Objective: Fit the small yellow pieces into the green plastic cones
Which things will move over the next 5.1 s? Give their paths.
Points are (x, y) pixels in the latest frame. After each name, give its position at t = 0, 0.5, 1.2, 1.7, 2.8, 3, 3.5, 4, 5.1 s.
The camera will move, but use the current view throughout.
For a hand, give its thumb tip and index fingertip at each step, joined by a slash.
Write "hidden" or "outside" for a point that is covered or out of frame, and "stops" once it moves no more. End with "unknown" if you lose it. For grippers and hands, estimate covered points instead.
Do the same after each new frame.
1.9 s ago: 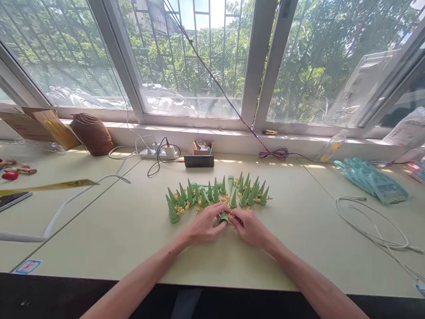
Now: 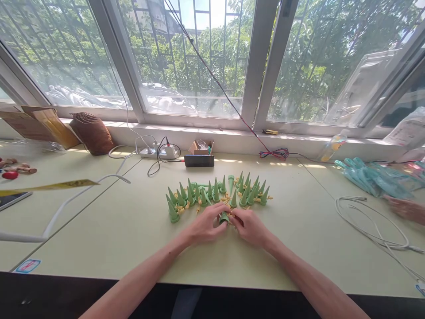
left hand: (224, 223)/(233, 217) (225, 223)/(234, 218) (224, 223)/(234, 217) (224, 223)/(234, 217) (225, 223)/(233, 217) (224, 223)/(233, 217) (225, 222)/(234, 216) (227, 217)/(232, 207) (229, 216)/(232, 212)

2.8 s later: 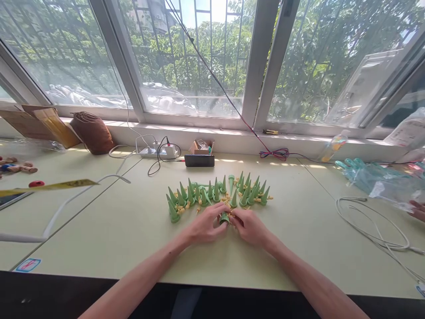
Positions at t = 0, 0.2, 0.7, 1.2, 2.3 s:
left hand: (225, 223)/(233, 217) (224, 223)/(233, 217) (225, 222)/(234, 217) (227, 217)/(232, 207) (230, 216)/(233, 212)

